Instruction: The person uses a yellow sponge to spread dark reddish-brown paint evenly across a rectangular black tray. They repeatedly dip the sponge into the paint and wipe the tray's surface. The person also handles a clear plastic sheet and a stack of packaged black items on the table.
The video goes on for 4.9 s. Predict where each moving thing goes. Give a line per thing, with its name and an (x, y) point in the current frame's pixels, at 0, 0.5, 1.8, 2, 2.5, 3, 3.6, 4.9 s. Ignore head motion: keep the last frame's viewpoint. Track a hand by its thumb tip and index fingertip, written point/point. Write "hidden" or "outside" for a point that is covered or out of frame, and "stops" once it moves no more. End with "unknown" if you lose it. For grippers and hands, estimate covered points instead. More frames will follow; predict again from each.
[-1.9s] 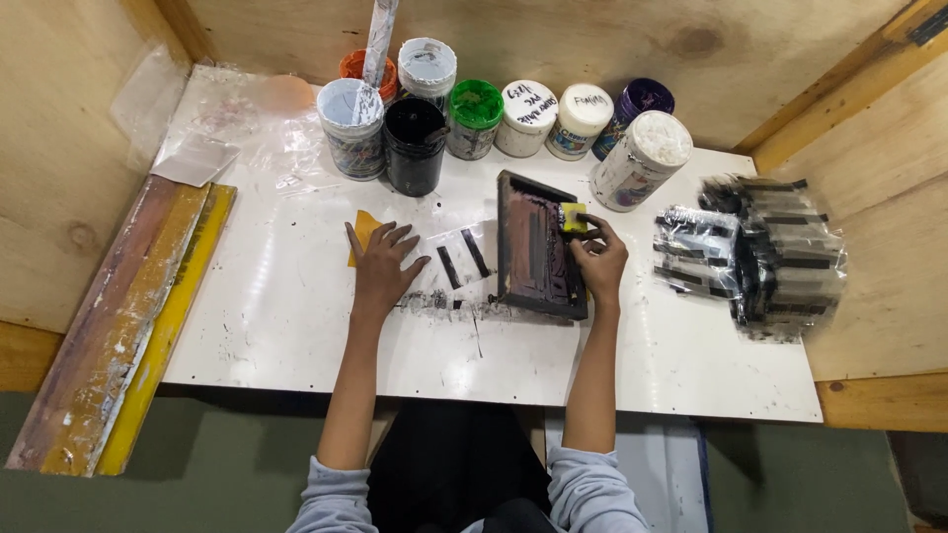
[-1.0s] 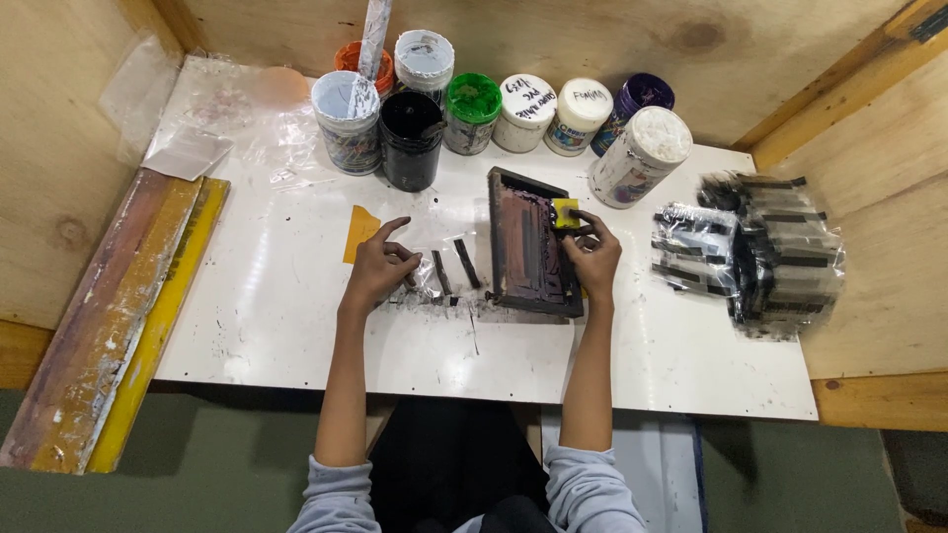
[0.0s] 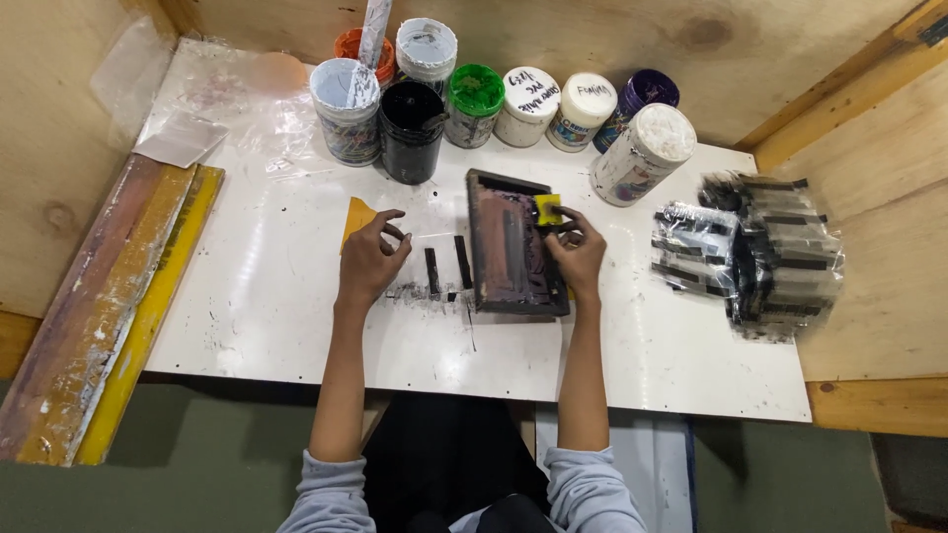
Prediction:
black rectangular screen tray: (517, 243) (492, 253) stops
yellow sponge squeegee: (547, 209) (514, 211) (517, 212) (513, 216) (508, 215) (483, 230) (487, 276) (482, 249)
left hand: (408, 239)/(402, 217) (441, 264)/(450, 237) (454, 282)/(454, 236) (459, 286)/(455, 231) stops
right hand: (549, 237)/(558, 206) (520, 238)/(522, 207) (519, 222)/(523, 213) (513, 228)/(520, 213) (507, 233)/(513, 223) (501, 245)/(491, 235) (511, 278)/(496, 276) (509, 250)/(493, 248)

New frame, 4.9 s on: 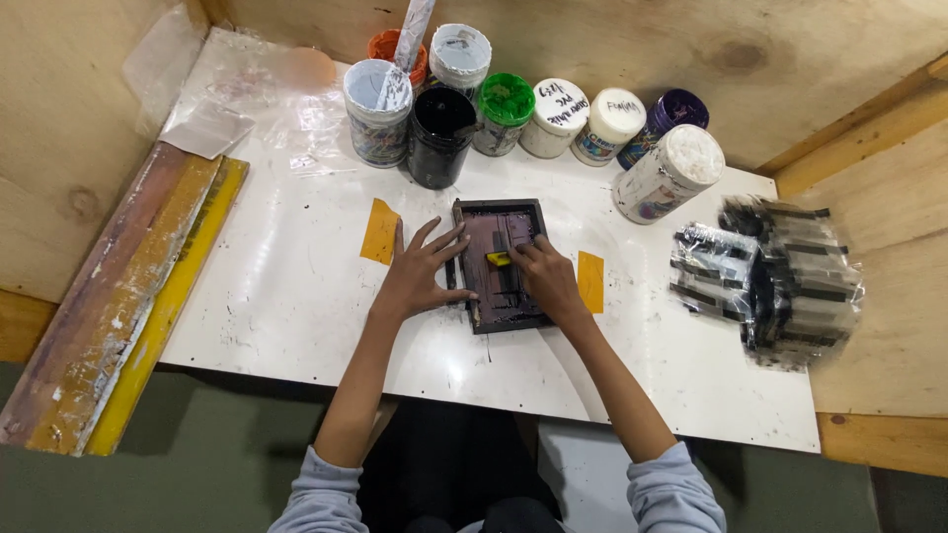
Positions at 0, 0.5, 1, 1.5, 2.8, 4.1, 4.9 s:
black rectangular screen tray: (505, 265) (505, 266) (505, 266) (504, 266) (508, 267) (507, 265) (524, 252)
yellow sponge squeegee: (499, 258) (505, 297) (514, 298) (510, 297) (493, 213) (538, 229) (555, 219)
left hand: (478, 297)/(473, 239) (476, 297)/(472, 241) (479, 297)/(473, 240) (478, 297)/(473, 240) (480, 298)/(473, 240) (428, 247)/(426, 228) (425, 250)/(422, 223)
right hand: (527, 261)/(511, 257) (530, 300)/(515, 293) (539, 302)/(525, 291) (526, 294)/(518, 285) (500, 216)/(502, 206) (544, 266)/(539, 225) (563, 254)/(562, 216)

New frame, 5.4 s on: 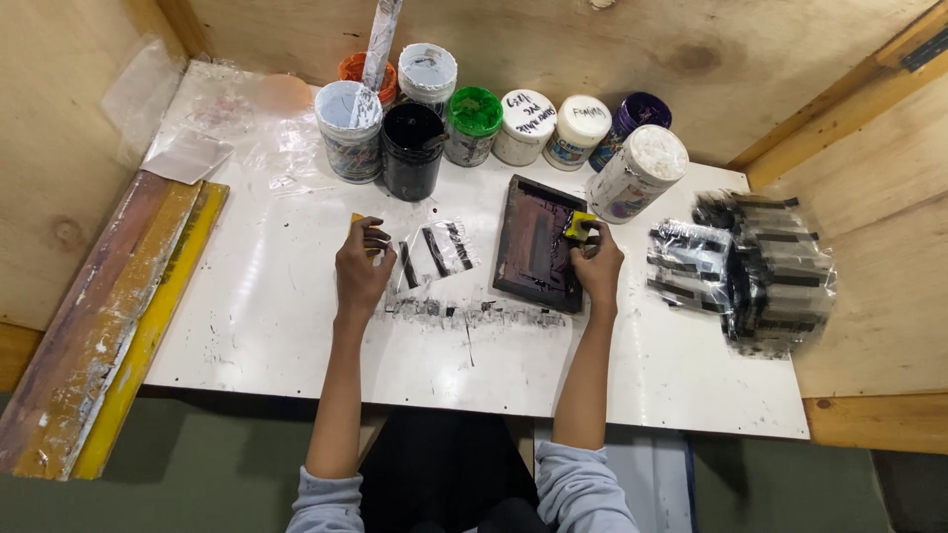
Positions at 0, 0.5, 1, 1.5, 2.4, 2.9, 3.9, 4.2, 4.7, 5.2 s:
clear plastic sheet with black stripes: (434, 253) (427, 244) (427, 244) (442, 255) (687, 265) (689, 258) stops
left hand: (387, 250)/(380, 222) (373, 234)/(360, 217) (378, 232)/(364, 220) (391, 237)/(380, 225) (392, 236)/(381, 228) (393, 237)/(382, 228) stops
right hand: (578, 254)/(585, 226) (578, 238)/(586, 222) (574, 216)/(587, 203) (480, 244)/(477, 239) (702, 296)/(698, 294) (694, 285)/(694, 286) (693, 289)/(692, 288) (690, 279)/(692, 282) (685, 278)/(685, 280) (692, 282)/(684, 287)

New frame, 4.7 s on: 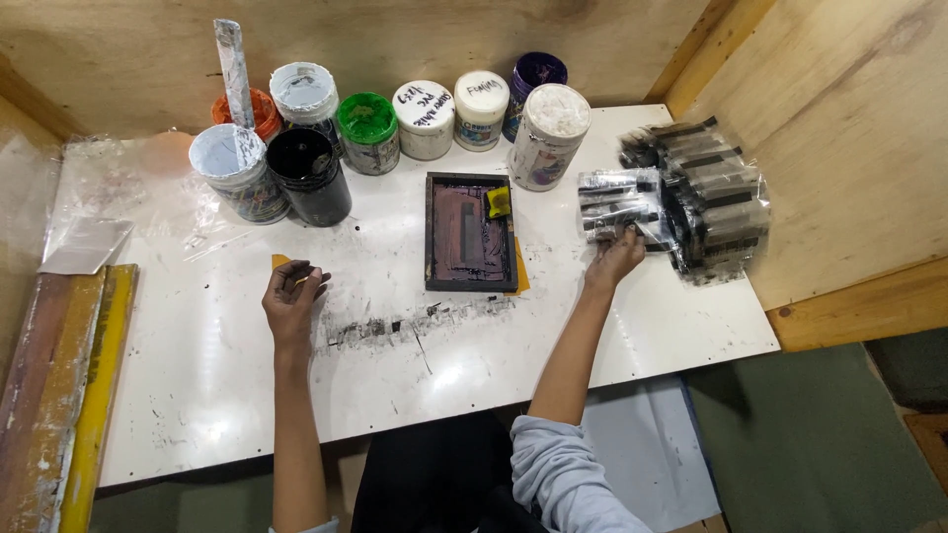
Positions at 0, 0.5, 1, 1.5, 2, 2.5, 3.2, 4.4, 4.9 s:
left hand: (321, 270)/(308, 264) (323, 270)/(309, 263) (325, 271)/(312, 264) (324, 271)/(310, 264) (324, 272)/(310, 265) (326, 271)/(312, 265) (324, 271)/(311, 265) (310, 269)/(297, 263) (178, 257)/(165, 245)
right hand: (628, 226)/(627, 228) (631, 230)/(626, 236) (649, 270)/(651, 259) (638, 250)/(643, 253) (634, 248)/(640, 247) (643, 249)/(653, 249) (659, 241)/(667, 247) (662, 249)/(677, 242) (663, 238)/(668, 232)

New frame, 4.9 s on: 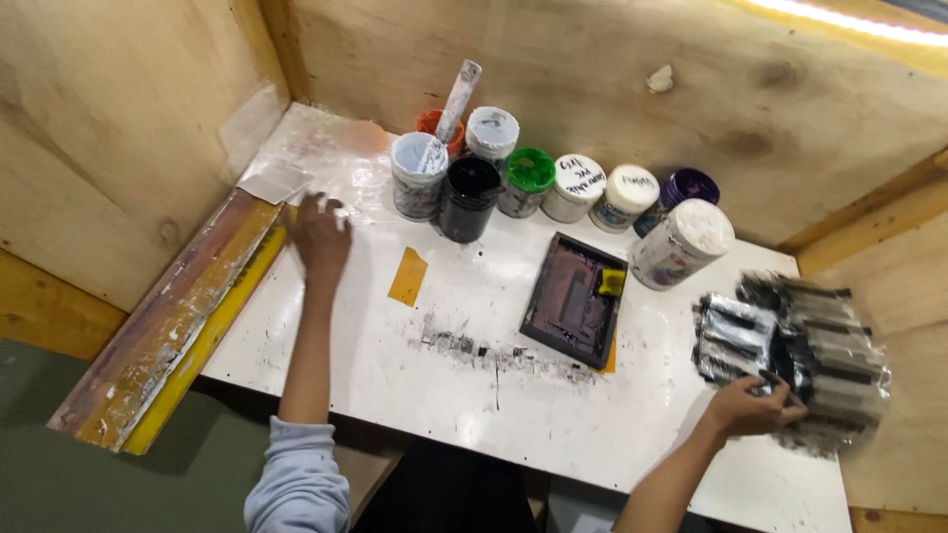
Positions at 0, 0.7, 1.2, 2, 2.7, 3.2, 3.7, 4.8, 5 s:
small whitish stack of plastic sheets: (275, 181) (274, 171) (261, 188) (272, 203) stops
blank clear plastic sheet: hidden hidden hidden hidden (248, 168) (202, 170) (390, 237) (523, 361) (518, 354)
left hand: (344, 220)/(339, 208) (269, 201)/(254, 181) (257, 209)/(247, 203) (268, 212)/(270, 194) (253, 203)/(264, 192) (292, 193)/(241, 176) (376, 245)/(361, 229) (517, 324)/(521, 330) (513, 320)/(517, 326)
right hand: (768, 385)/(776, 382) (760, 380)/(772, 378) (757, 384)/(763, 376) (753, 379)/(771, 377) (751, 378)/(771, 374) (752, 376)/(767, 372) (646, 333)/(650, 319) (555, 326)/(541, 306) (553, 329)/(550, 306)

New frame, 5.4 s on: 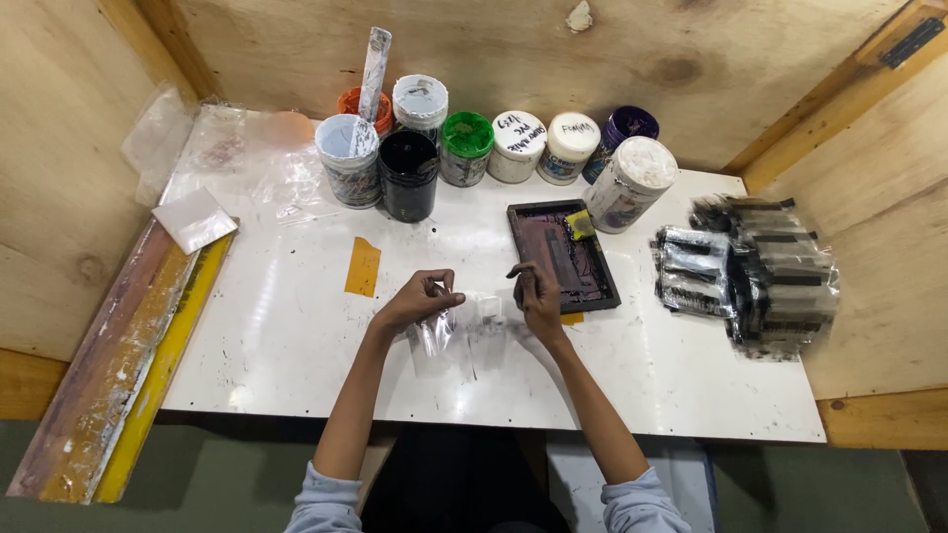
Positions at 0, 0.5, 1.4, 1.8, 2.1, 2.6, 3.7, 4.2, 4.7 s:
black rectangular screen tray: (564, 255) (564, 255) (564, 255) (564, 255) (564, 255) (558, 258) (575, 270) (588, 250) (583, 249)
yellow sponge squeegee: (579, 224) (579, 224) (579, 224) (579, 224) (579, 224) (579, 224) (590, 233) (611, 212) (607, 212)
blank clear plastic sheet: (480, 321) (485, 327) (469, 307) (470, 285) (472, 288) (475, 294) (475, 293) (456, 294) (451, 292)
clear plastic film: (434, 332) (432, 341) (204, 291) (219, 296) stops
left hand: (462, 300)/(451, 298) (470, 309)/(445, 309) (239, 270)/(184, 311) (381, 247)/(370, 238) (430, 278)/(422, 258) (419, 276)/(411, 255) (416, 274)/(413, 259) (518, 319)/(526, 294) (538, 322)/(545, 292)
right hand: (526, 269)/(508, 278) (526, 270)/(517, 279) (564, 253)/(547, 276) (546, 258)/(550, 257) (546, 260)/(559, 247) (608, 268)/(614, 267) (627, 277)/(628, 274) (638, 267)/(640, 260) (633, 265)/(635, 259)

